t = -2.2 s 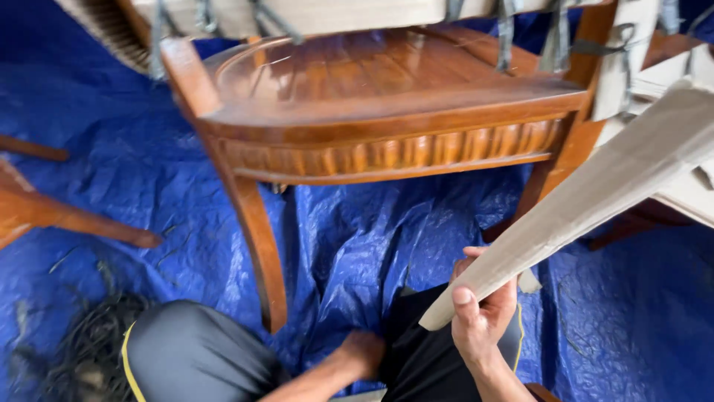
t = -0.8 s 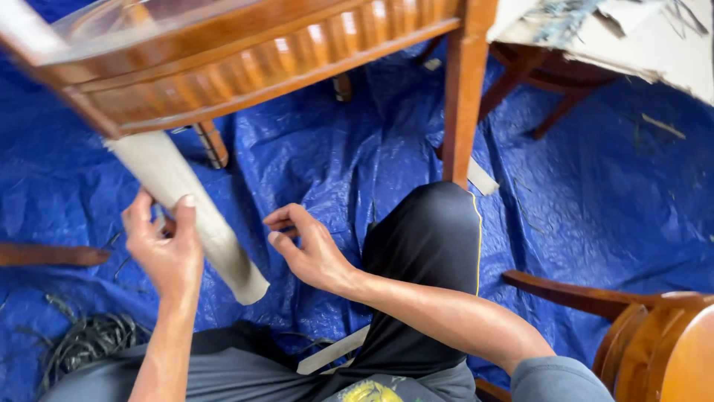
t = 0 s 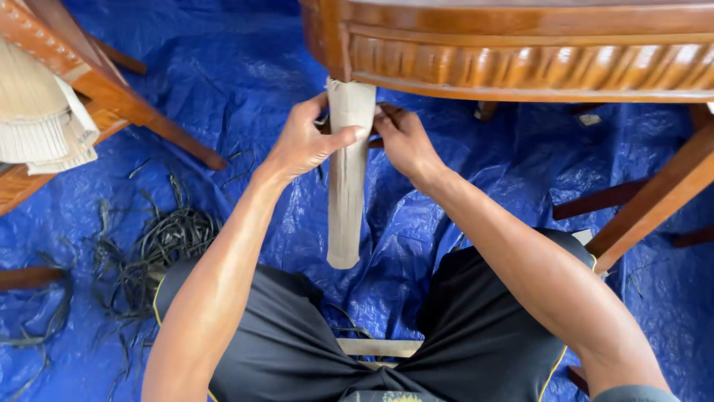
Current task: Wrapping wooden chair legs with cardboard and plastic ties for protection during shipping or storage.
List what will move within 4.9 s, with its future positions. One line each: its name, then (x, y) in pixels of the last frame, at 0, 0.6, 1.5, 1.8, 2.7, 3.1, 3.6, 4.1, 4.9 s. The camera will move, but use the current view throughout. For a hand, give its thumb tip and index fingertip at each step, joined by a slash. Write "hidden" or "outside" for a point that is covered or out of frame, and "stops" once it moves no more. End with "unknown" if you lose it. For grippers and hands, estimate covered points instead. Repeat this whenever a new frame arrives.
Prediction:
gray plastic tie: hidden hidden (424, 119) (401, 119) (385, 89) (384, 110) (379, 93) (398, 99) (429, 108)
left hand: (360, 132)/(355, 102) (362, 130)/(350, 91) (382, 113)/(330, 96) (378, 116)/(349, 94) (385, 125)/(354, 83) (384, 123)/(370, 106) (358, 106)/(356, 101) (397, 123)/(407, 100) (364, 117)/(360, 109)
right hand: (370, 111)/(356, 114) (385, 92)/(374, 89) (405, 111)/(414, 117) (387, 115)/(400, 115) (386, 108)/(394, 96) (390, 108)/(398, 106) (380, 107)/(394, 97) (375, 126)/(384, 113) (380, 107)/(374, 108)

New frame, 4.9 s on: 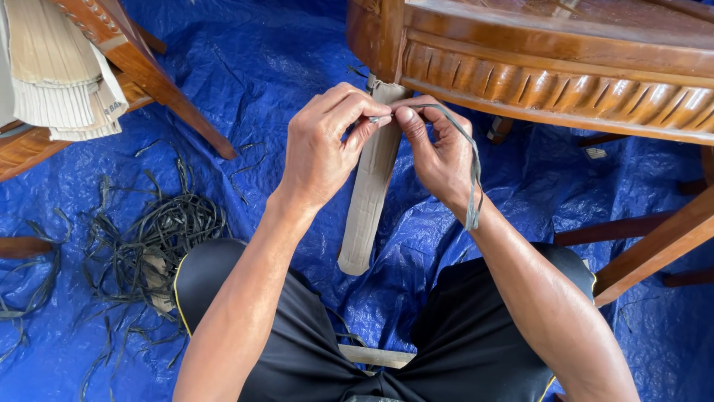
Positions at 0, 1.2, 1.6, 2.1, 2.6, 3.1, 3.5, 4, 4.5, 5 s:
gray plastic tie: (446, 115) (410, 147) (404, 111) (413, 111) (399, 121) (384, 132) (400, 135) (408, 143) (395, 119) (390, 116)
left hand: (383, 121)/(380, 112) (383, 106)/(391, 113) (347, 69)/(357, 83) (372, 112)/(372, 115) (404, 126)/(400, 124) (383, 136)/(388, 116) (393, 128)/(385, 123) (401, 121)/(396, 127) (387, 108)/(384, 108) (363, 90)/(361, 93)
right hand: (398, 112)/(391, 113) (391, 122)/(401, 120) (417, 120)/(424, 124) (413, 102)/(421, 108) (397, 129)/(400, 120) (392, 131)/(398, 129) (409, 137)/(410, 128) (402, 128)/(416, 132) (401, 125)/(416, 129) (402, 129)/(417, 135)

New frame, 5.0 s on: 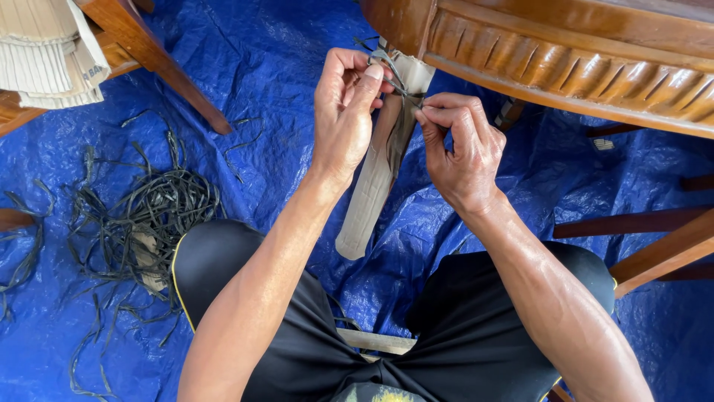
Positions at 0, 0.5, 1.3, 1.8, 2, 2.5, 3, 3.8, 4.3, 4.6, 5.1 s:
gray plastic tie: (406, 95) (406, 98) (436, 100) stops
bundle of gray plastic ties: hidden hidden outside outside outside outside (458, 138) (425, 158) (433, 171) (460, 142) (457, 236)
gray plastic tie: hidden hidden hidden hidden hidden hidden hidden hidden (347, 115) (270, 85) (249, 115)
left hand: (377, 68)/(375, 71) (367, 63)/(365, 64) (286, 113)/(288, 100) (224, 123)/(237, 113) (224, 123)/(239, 117) (258, 52)/(264, 50) (350, 96)/(361, 87) (318, 88)/(309, 78) (286, 77)/(294, 77) (120, 51)/(152, 59) (146, 55)/(177, 67)
right hand: (418, 110)/(433, 116) (420, 119)/(436, 123) (551, 130)/(553, 127) outside outside outside (447, 157)/(439, 162) (427, 163)/(418, 172) (435, 175)/(428, 185) (471, 152)/(475, 157) (465, 155)/(467, 150)

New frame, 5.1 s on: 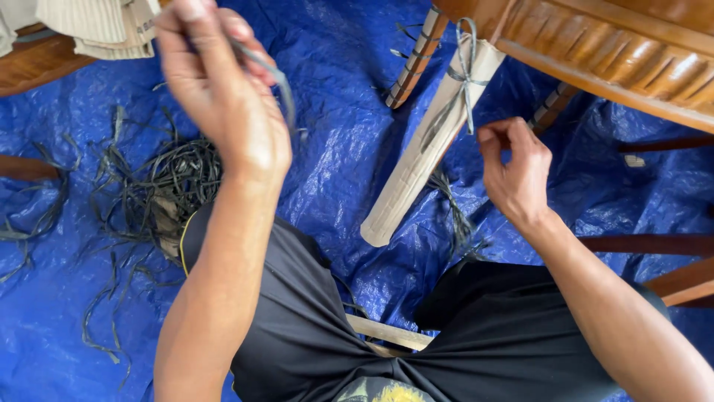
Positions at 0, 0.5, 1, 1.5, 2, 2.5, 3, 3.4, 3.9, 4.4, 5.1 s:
gray plastic tie: (273, 76) (376, 110) (396, 130) (411, 116) (391, 118) (392, 92) (325, 22) (397, 111) (414, 129) (443, 124) (411, 101)
left hand: (186, 8)/(212, 22) (314, 45)/(329, 48) (347, 58)/(356, 66) (381, 75)/(419, 83) (416, 118)/(442, 98) (375, 76)/(397, 62) (223, 5)/outside (374, 67)/(391, 65) (443, 125)/(457, 122) (390, 109)/(414, 71) (394, 97)/(382, 96)
right hand: (479, 141)/(482, 136) (387, 188)/(372, 165) (446, 152)/(423, 156) (459, 137)/(451, 135) (445, 139)/(450, 129) (505, 104)/(499, 109) (631, 97)/(621, 96) (603, 113)/(592, 123) (461, 145)/(446, 165) (447, 130)/(439, 126) (487, 130)/(464, 124)

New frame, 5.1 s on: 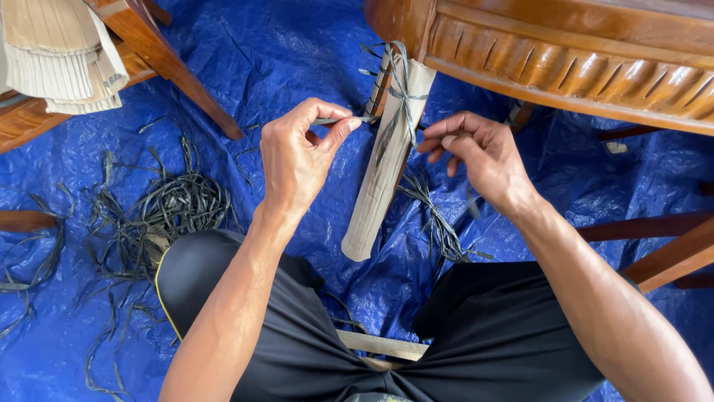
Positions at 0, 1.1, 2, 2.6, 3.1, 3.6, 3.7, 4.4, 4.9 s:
gray plastic tie: (374, 119) (378, 138) (401, 147) (397, 133) (387, 129) (396, 136) (398, 143) (408, 140) (419, 145)
left hand: (355, 118)/(344, 118) (411, 169)/(403, 160) (395, 132)/(388, 138) (372, 124)/(382, 120) (318, 101)/(328, 98) (365, 123)/(370, 114) (395, 150)/(395, 131) (400, 154)/(397, 136) (394, 143)/(395, 140)
right hand: (451, 139)/(429, 135) (393, 168)/(386, 149) (410, 152)/(407, 145) (405, 147)/(415, 146) (422, 143)/(432, 146) (420, 143)/(431, 143) (412, 144)/(423, 143) (430, 142)/(425, 140) (447, 155)/(426, 144)

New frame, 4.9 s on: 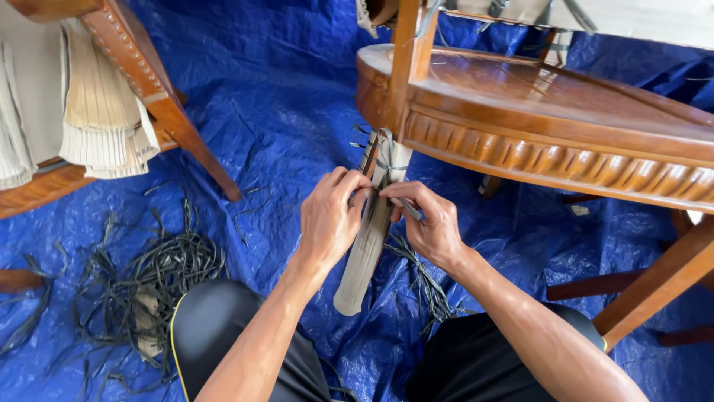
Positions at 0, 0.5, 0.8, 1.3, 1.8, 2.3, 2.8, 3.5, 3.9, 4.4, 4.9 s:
bundle of gray plastic ties: (425, 279) (425, 279) (425, 279) (425, 279) (425, 279) (425, 279) (425, 279) (425, 279) (425, 279) (425, 279) (396, 286)
gray plastic tie: (385, 195) (390, 193) (396, 179) (393, 174) (384, 180) (376, 184) (381, 180) (386, 184) (384, 183) (387, 176) (387, 176)
left hand: (363, 191)/(365, 189) (389, 197)/(380, 193) (387, 195)/(384, 174) (375, 189)/(376, 175) (378, 192)/(376, 181) (378, 192)/(373, 182) (373, 190)/(365, 176) (380, 198)/(378, 193) (358, 194)/(355, 195) (364, 184)/(355, 151) (362, 177)/(355, 148)
right hand: (407, 205)/(391, 195) (387, 198)/(387, 186) (391, 190)/(389, 183) (392, 176)/(397, 175) (389, 174)/(397, 174) (387, 192)/(386, 177) (388, 188)/(388, 191) (389, 184)/(393, 182) (403, 175)/(410, 179) (411, 180)/(417, 181) (382, 262)/(396, 249)

